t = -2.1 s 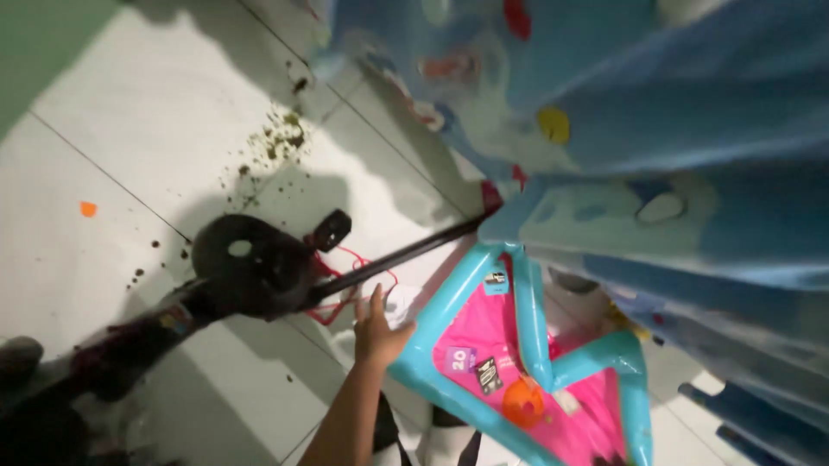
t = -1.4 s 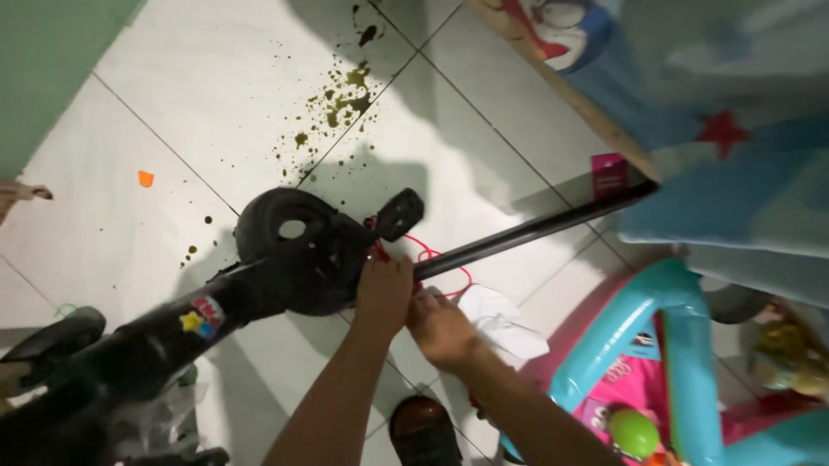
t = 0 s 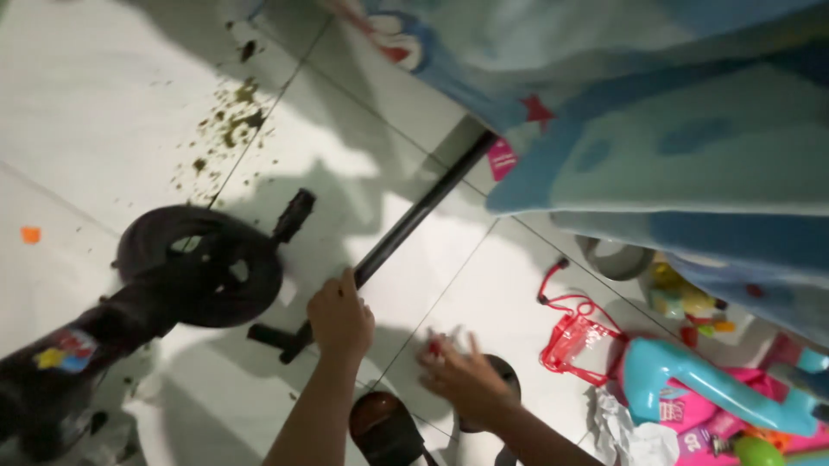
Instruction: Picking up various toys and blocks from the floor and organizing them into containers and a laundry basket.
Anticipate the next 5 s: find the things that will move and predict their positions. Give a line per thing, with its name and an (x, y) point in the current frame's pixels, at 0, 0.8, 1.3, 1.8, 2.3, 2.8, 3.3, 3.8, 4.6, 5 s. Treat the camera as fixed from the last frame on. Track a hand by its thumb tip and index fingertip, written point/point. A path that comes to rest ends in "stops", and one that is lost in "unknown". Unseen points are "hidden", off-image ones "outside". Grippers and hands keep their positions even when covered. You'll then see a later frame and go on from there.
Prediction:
blue and pink inflatable tray: (719, 401) (719, 401) (719, 401) (719, 401) (719, 401) (791, 465) outside outside outside outside
black tricycle push handle: (382, 252) (421, 286) stops
red Mickey Mouse toy: hidden hidden hidden hidden hidden (657, 381) (648, 377) (691, 399) outside outside
gray round ring lid: (614, 256) (614, 256) (614, 256) (614, 256) (614, 256) (614, 256) (614, 256) (614, 256) (663, 381) (760, 465)
yellow bear toy: (680, 295) hidden hidden hidden hidden hidden hidden (697, 339) (781, 464) (781, 464)
pink card: hidden hidden hidden hidden hidden hidden hidden hidden (720, 356) (768, 397)
tan picture card: hidden hidden hidden hidden hidden hidden hidden hidden (686, 353) (725, 381)
left hand: (360, 303)/(347, 274) (506, 391)/(495, 314) outside/(501, 350) outside/(568, 378) (544, 313)/(570, 247) (507, 195)/(507, 144) (619, 279)/(616, 238) (713, 365)/(722, 314) (734, 356)/(751, 337) (746, 417)/(776, 402)
right hand: (442, 385)/(424, 362) outside/(657, 400) outside outside outside/(733, 455) (673, 398)/(707, 378) (670, 420)/(694, 399) (690, 438)/(699, 421) (655, 416)/(654, 406) outside

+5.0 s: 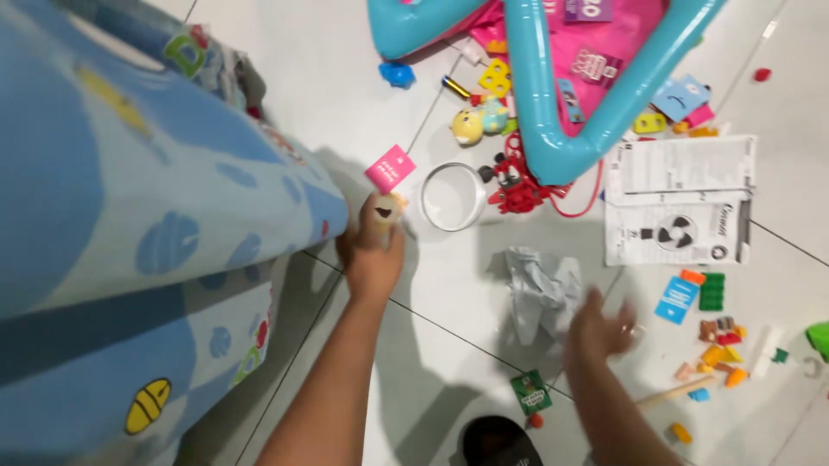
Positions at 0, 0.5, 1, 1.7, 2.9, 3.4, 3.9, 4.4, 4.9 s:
green card: (530, 391) (530, 391) (530, 391) (530, 391) (671, 417) (820, 300) hidden hidden hidden
left hand: (398, 229)/(374, 198) (539, 289)/(507, 231) (732, 397)/(699, 314) outside/(687, 459) (602, 363)/(576, 319) outside/(717, 449) unknown
right hand: (600, 282)/(635, 296) (743, 326)/(712, 319) outside outside (595, 398)/(573, 387) outside outside outside outside

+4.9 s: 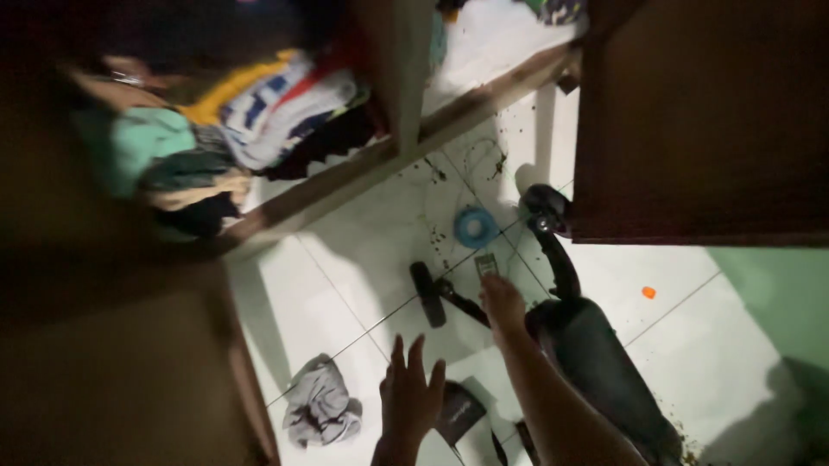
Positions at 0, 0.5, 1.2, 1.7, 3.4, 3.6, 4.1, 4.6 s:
blue plastic ring: (474, 228) (474, 237) (427, 234) (408, 252) (355, 395) (331, 464) outside outside
dark gray card: (487, 267) hidden hidden hidden (381, 379) (363, 445) outside outside
gray cloth: (320, 404) (320, 404) (320, 404) (320, 404) (320, 404) (320, 404) (320, 444) outside
left hand: (442, 365)/(418, 337) (451, 297)/(441, 277) (429, 239)/(421, 245) (410, 261)/(407, 265) (365, 403)/(360, 400) (342, 463)/(340, 455) outside outside
right hand: (483, 281)/(484, 282) (477, 253)/(472, 244) (481, 268)/(477, 245) (487, 263)/(483, 248) (374, 391)/(374, 383) (352, 459)/(362, 444) (338, 464)/(332, 457) outside

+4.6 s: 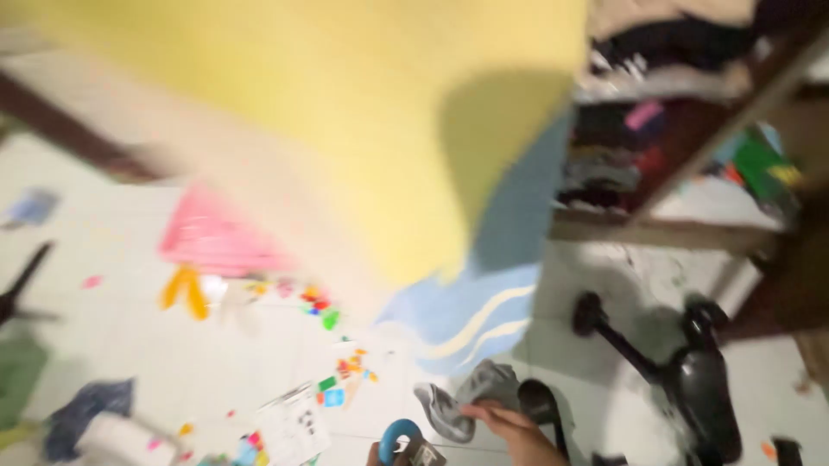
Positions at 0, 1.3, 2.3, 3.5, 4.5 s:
blue plastic ring: (400, 441) (532, 302) outside outside (226, 451)
dark gray card: (427, 456) (550, 344) outside outside (296, 418)
gray cloth: (466, 399) (615, 63) hidden hidden hidden
clear plastic wrapper: hidden hidden (377, 281) (377, 281) (348, 293)
left hand: (417, 461)/(397, 436) (547, 328)/(527, 273) outside outside (295, 439)/(273, 452)
right hand: (487, 412)/(464, 415) (703, 74)/(668, 78) (493, 402)/(484, 387) (350, 364)/(356, 358) (361, 298)/(364, 287)

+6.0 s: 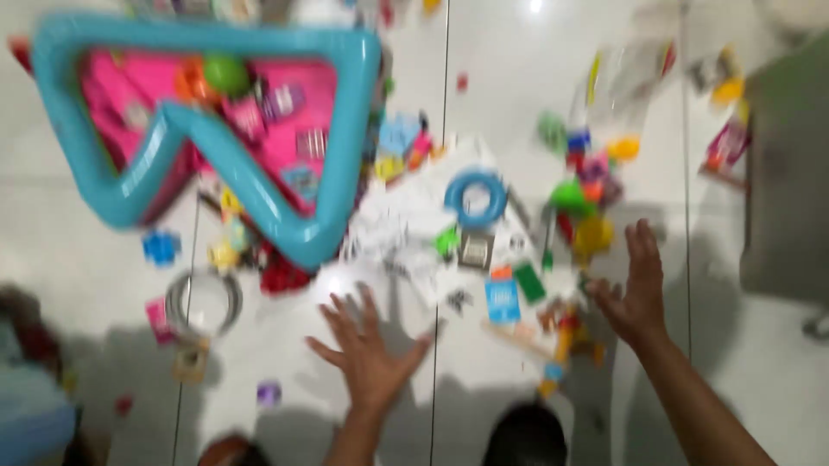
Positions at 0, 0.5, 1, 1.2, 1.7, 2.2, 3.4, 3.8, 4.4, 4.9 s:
blue and pink inflatable tray: (220, 116) (220, 116) (220, 116) (220, 116) (269, 113) (106, 111) stops
red pouch with cord: (328, 237) (328, 237) (328, 237) (328, 237) (328, 237) (328, 237) (324, 204) (293, 111) (297, 118) (297, 118)
crumpled white paper: (395, 227) (395, 227) (343, 220) (372, 207) (315, 213) (234, 222) (382, 199) (302, 60) (323, 54) (323, 54)
red Mickey Mouse toy: (282, 272) (282, 272) (282, 272) (282, 272) (282, 272) (282, 272) (282, 244) (264, 133) (269, 126) (269, 126)
gray round ring lid: (202, 304) (202, 304) (202, 304) (202, 304) (190, 249) (241, 203) (221, 177) (205, 78) (226, 67) (226, 67)
pink card: (162, 320) (162, 320) (162, 320) (177, 320) hidden hidden (189, 140) stops
tan picture card: (190, 361) (190, 361) hidden hidden hidden hidden (222, 232) (192, 150) (225, 136) (225, 136)
black toy track piece: hidden (464, 280) (464, 280) (464, 280) (464, 280) hidden (395, 256) (375, 220) (339, 152) (339, 152)
small purple block: (268, 392) (315, 308) (330, 274) (330, 274) (330, 274) (330, 274) (330, 274) (330, 274) hidden hidden
fan instruction sheet: (460, 220) (460, 220) (404, 144) (418, 140) (326, 152) (326, 152) (326, 152) (332, 45) (385, 39) (385, 39)
yellow toy scoop: (592, 236) (589, 224) (589, 224) (589, 224) (589, 224) (589, 224) (589, 224) (589, 224) (589, 224) (531, 78)
purple number card: hidden (607, 183) (607, 183) (607, 183) (607, 183) (607, 183) (607, 183) (607, 183) (607, 183) (618, 132)
light wooden stick: (521, 342) (521, 342) (443, 286) (413, 264) hidden hidden hidden hidden (361, 112) (361, 112)
left hand: (431, 339)/(361, 287) (396, 325)/(317, 289) (216, 380)/(152, 298) (190, 360)/(87, 322) (174, 268)/(85, 230) (176, 222)/(129, 190) (281, 304)/(247, 232) (260, 173)/(228, 100) (353, 271)/(393, 248) (435, 210)/(469, 170)
right hand: (587, 284)/(631, 231) (556, 419)/(553, 349) (399, 171)/(403, 136) (457, 179)/(471, 147) (302, 174)/(320, 160) (101, 206)/(91, 178) (357, 271)/(407, 232) (292, 138)/(319, 95) (601, 268)/(661, 223) (610, 178)/(646, 161)

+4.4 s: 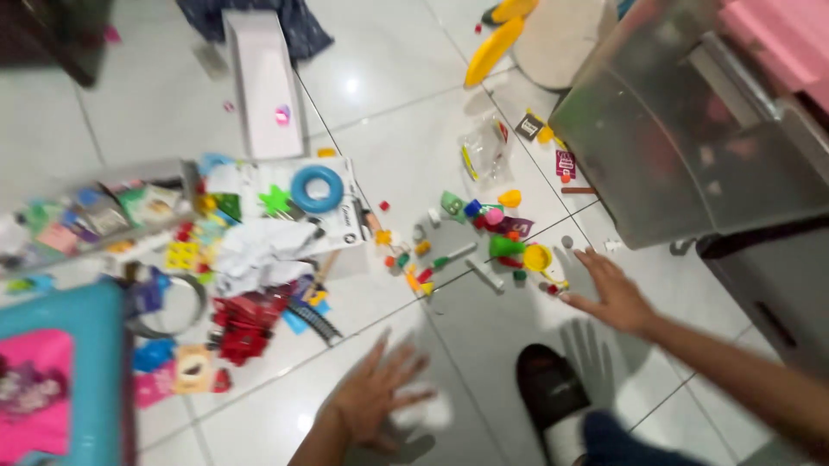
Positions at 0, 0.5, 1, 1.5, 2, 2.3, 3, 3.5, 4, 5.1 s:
clear plastic wrapper: (486, 149) (486, 149) (486, 149) (486, 149) (436, 127) (409, 117) stops
yellow toy scoop: (536, 258) (435, 190) (410, 167) stops
green plastic toy: (505, 246) (505, 246) (505, 246) (404, 191) (405, 179) (413, 175) (407, 183) stops
purple number card: (513, 228) (505, 195) (507, 193) (419, 213) (424, 202) (432, 198) (427, 210) (429, 209) (429, 209) (415, 195)
magenta word card: (565, 163) (565, 163) (564, 161) (462, 179) stops
black word card: (528, 127) (528, 127) (528, 127) (535, 128) (447, 130) (411, 130) stops
left hand: (401, 415)/(429, 376) (433, 323)/(442, 281) (500, 306)/(509, 266) (474, 238)/(474, 193) (456, 220)/(448, 180) (450, 195)/(444, 152) (436, 241)/(435, 198) (504, 311)/(501, 270) (440, 259)/(430, 225) (462, 215)/(454, 182)
right hand: (566, 299)/(578, 251) (522, 229)/(535, 208) (553, 194)/(569, 170) (532, 142)/(551, 115) (461, 134)/(462, 124) (505, 133)/(527, 115) (557, 211)/(574, 199) (527, 147)/(545, 121) (529, 139)/(553, 120) (530, 143)/(533, 143)

